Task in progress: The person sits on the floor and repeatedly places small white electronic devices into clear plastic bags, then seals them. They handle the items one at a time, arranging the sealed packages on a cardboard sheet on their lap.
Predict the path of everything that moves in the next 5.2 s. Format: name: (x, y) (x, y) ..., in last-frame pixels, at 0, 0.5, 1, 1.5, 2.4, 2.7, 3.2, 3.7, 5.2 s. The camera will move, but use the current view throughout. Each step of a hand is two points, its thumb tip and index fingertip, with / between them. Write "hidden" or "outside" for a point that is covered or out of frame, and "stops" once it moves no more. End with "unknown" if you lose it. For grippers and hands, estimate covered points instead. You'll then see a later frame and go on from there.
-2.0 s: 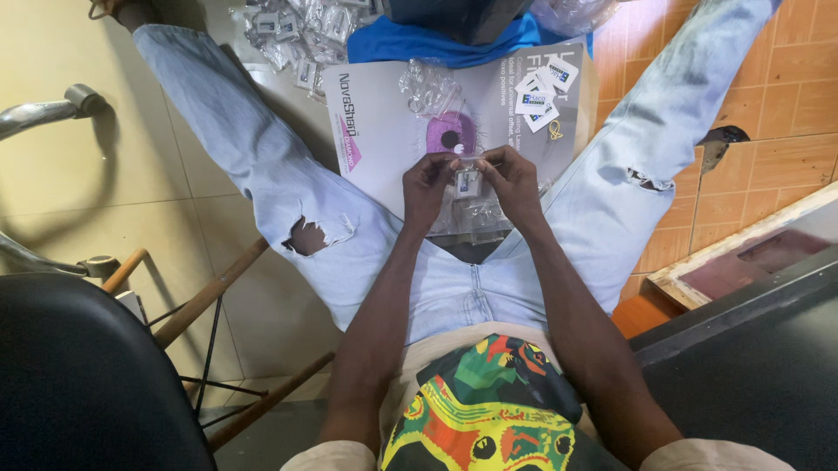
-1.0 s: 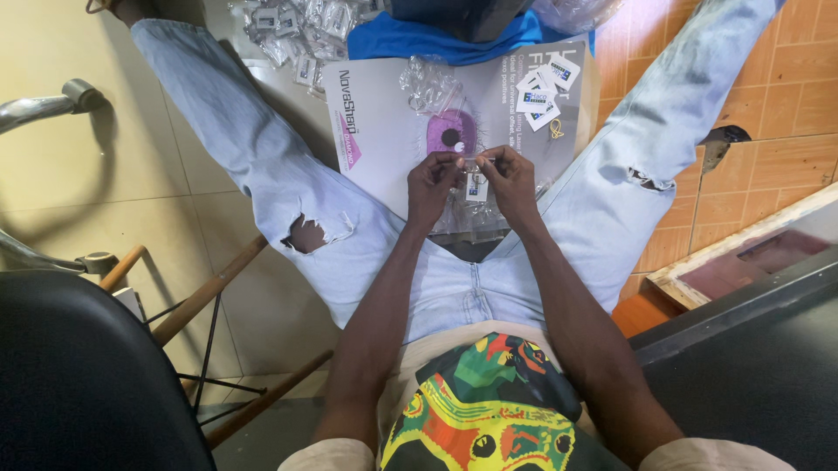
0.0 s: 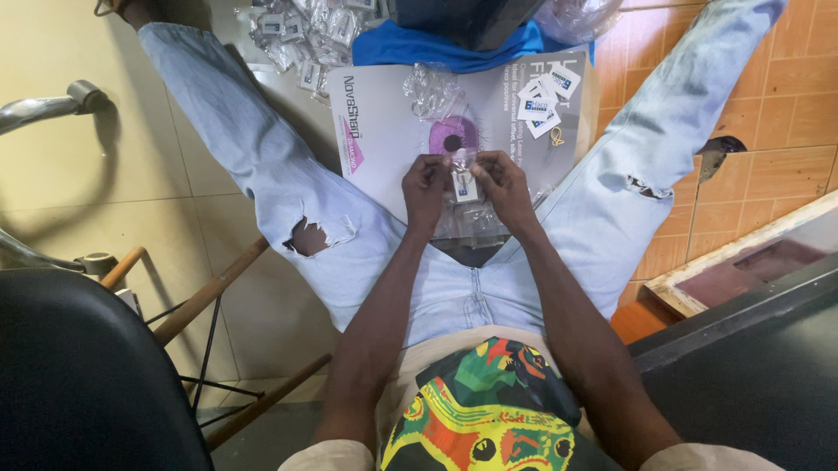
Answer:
white key tag in clear bag: (463, 182) (450, 153) (352, 98) (315, 14) hidden hidden hidden hidden hidden
clear acrylic keychain holder: hidden hidden hidden hidden hidden hidden (431, 154) (458, 169) (467, 185)
small clear plastic bag: hidden hidden hidden hidden hidden (434, 154) (429, 152) (456, 164) (464, 180)
left hand: (447, 160)/(448, 159) (425, 154)/(419, 141) (338, 114)/(323, 91) (315, 54)/(288, 23) (427, 151)/(422, 124) (438, 180)/(420, 123) (424, 147)/(410, 124) (453, 158)/(434, 134) (469, 176)/(461, 174)
right hand: (471, 168)/(472, 161) (463, 153)/(471, 132) (367, 107)/(369, 72) (323, 33)/outside (474, 119)/(469, 108) (503, 178)/(492, 132) (476, 174)/(478, 147) (465, 159)/(468, 156) (459, 173)/(463, 169)

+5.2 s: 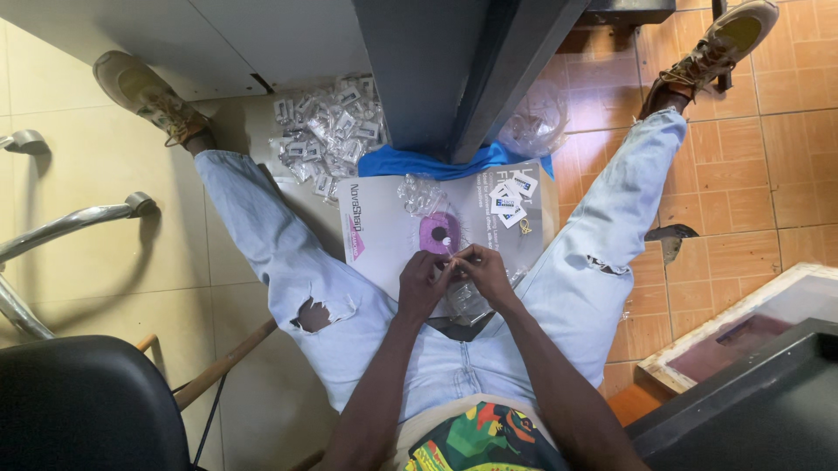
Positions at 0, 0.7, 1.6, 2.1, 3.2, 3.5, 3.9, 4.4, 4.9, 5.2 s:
clear acrylic keychain holder: (453, 271) (449, 272) (448, 272) (450, 268) (451, 268) (451, 268) (452, 264) (450, 255) (457, 244) (470, 248)
small clear plastic bag: (450, 267) (447, 268) (446, 268) (447, 264) (448, 265) (449, 264) (451, 261) (438, 252) (423, 254) (438, 268)
left hand: (454, 263)/(447, 261) (446, 259)/(439, 260) (445, 262)/(442, 262) (449, 262)/(442, 262) (448, 264)/(442, 262) (445, 267)/(440, 263) (450, 267)/(445, 266) (423, 250)/(423, 249) (412, 248)/(412, 252) (432, 266)/(424, 268)
right hand: (447, 261)/(450, 258) (445, 263)/(447, 258) (447, 267)/(449, 263) (449, 267)/(450, 255) (450, 267)/(454, 259) (455, 262)/(454, 258) (453, 263)/(454, 258) (456, 257)/(458, 254) (471, 244)/(474, 245) (481, 238)/(488, 231)

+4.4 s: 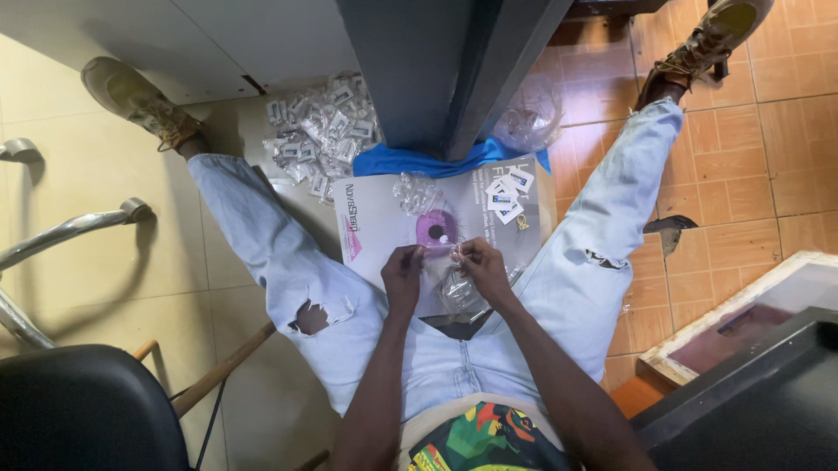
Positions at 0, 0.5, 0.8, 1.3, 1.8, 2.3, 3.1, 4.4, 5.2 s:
clear acrylic keychain holder: (448, 254) (455, 243) (467, 246) (471, 246) (444, 254) (441, 257) (427, 246) (427, 248) (434, 245)
small clear plastic bag: (436, 251) (421, 253) (436, 267) (441, 275) hidden hidden hidden hidden hidden
clear keychain cover plate: hidden hidden hidden hidden hidden (454, 253) (468, 232) hidden hidden
left hand: (421, 250)/(421, 249) (409, 248)/(410, 252) (430, 265)/(422, 267) (438, 281)/(428, 279) (445, 256)/(442, 253) (431, 256)/(431, 248) (425, 253)/(420, 236) (431, 261)/(422, 237) (434, 261)/(424, 234)
right hand: (454, 256)/(456, 252) (469, 242)/(472, 243) (478, 236)/(485, 229) (480, 237)/(483, 227) (443, 260)/(451, 254) (459, 250)/(459, 244) (474, 249)/(468, 238) (501, 217)/(505, 201) (503, 208)/(515, 208)

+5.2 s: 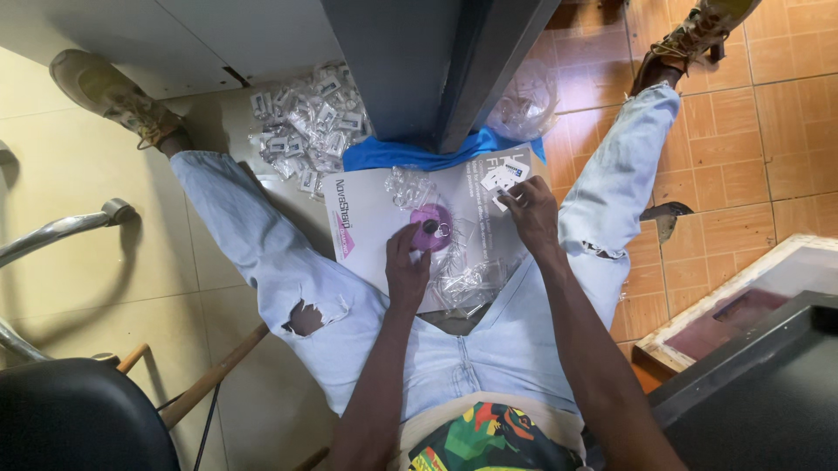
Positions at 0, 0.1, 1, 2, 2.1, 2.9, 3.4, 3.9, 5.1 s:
white card with blue logo: (504, 199) (505, 197) (442, 239) (435, 242) (436, 241) (426, 239) (427, 236) (433, 235) (436, 235)
left hand: (428, 253)/(418, 227) (429, 252)/(414, 225) (434, 252)/(424, 223) (437, 247)/(424, 224) (436, 246)/(423, 224) (416, 239)/(421, 237) (412, 238)/(420, 232) (416, 238)/(423, 229) (426, 242)/(427, 229)
right hand: (498, 197)/(510, 197) (501, 196)/(509, 197) (449, 235)/(448, 225) (441, 241)/(443, 232) (442, 241)/(446, 228) (463, 228)/(461, 224) (468, 245)/(475, 221) (442, 234)/(446, 221) (445, 237)/(446, 223)

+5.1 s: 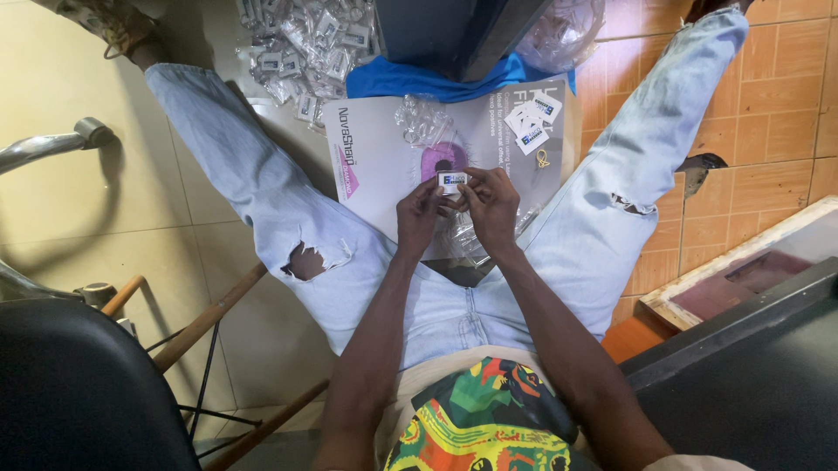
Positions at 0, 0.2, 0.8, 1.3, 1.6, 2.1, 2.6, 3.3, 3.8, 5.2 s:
left hand: (440, 189)/(441, 174) (448, 192)/(447, 174) (444, 189)/(444, 175) (444, 189)/(445, 176) (443, 189)/(444, 175) (433, 190)/(435, 178) (431, 189)/(429, 175) (435, 189)/(435, 177) (438, 190)/(438, 182) (459, 202)/(444, 171)
right hand: (462, 185)/(465, 169) (462, 183)/(466, 167) (464, 182)/(467, 172) (461, 184)/(470, 167) (461, 184)/(469, 171) (454, 186)/(456, 175) (456, 188)/(461, 170) (458, 193)/(461, 184) (459, 191)/(463, 188) (492, 173)/(482, 167)

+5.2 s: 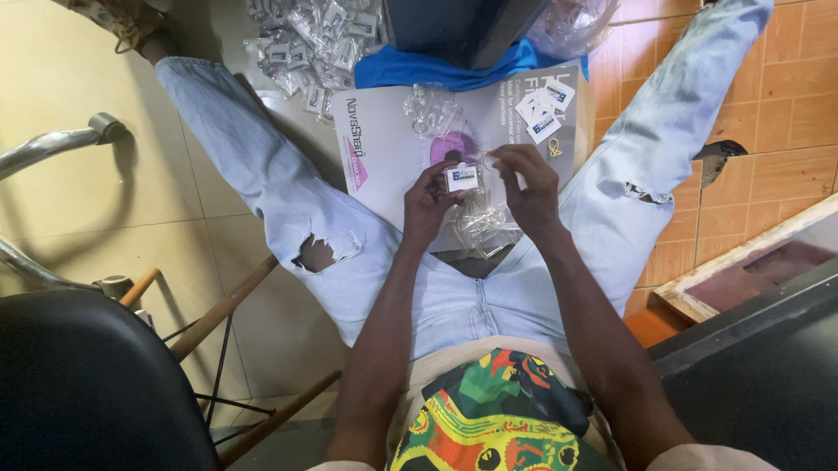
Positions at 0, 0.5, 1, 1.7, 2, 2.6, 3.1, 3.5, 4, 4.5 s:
clear acrylic keychain holder: (461, 179) (468, 146) (478, 160) (484, 161) (485, 160) (487, 161) (491, 163) (493, 167) (489, 171) (485, 169)
white card with blue logo: (461, 178) (468, 144) (478, 159) (484, 161) (485, 160) (487, 161) (491, 163) (493, 167) (489, 171) (485, 169)
clear keychain cover plate: (484, 162) (491, 137) (479, 157) (484, 161) (485, 160) (487, 161) (491, 163) (493, 167) (489, 171) (485, 169)
left hand: (466, 191)/(451, 159) (469, 168)/(448, 126) (488, 186)/(463, 134) (475, 174)/(467, 130) (466, 171)/(462, 130) (465, 170)/(455, 127) (471, 173)/(465, 128) (477, 177)/(471, 124) (472, 179)/(469, 134) (480, 179)/(480, 140)
right hand: (500, 160)/(489, 154) (505, 140)/(495, 117) (496, 163)/(497, 129) (499, 166)/(499, 136) (498, 164)/(499, 139) (506, 155)/(510, 148) (508, 158)/(507, 156) (509, 159)/(510, 167) (499, 169)/(498, 176) (501, 166)/(498, 173)

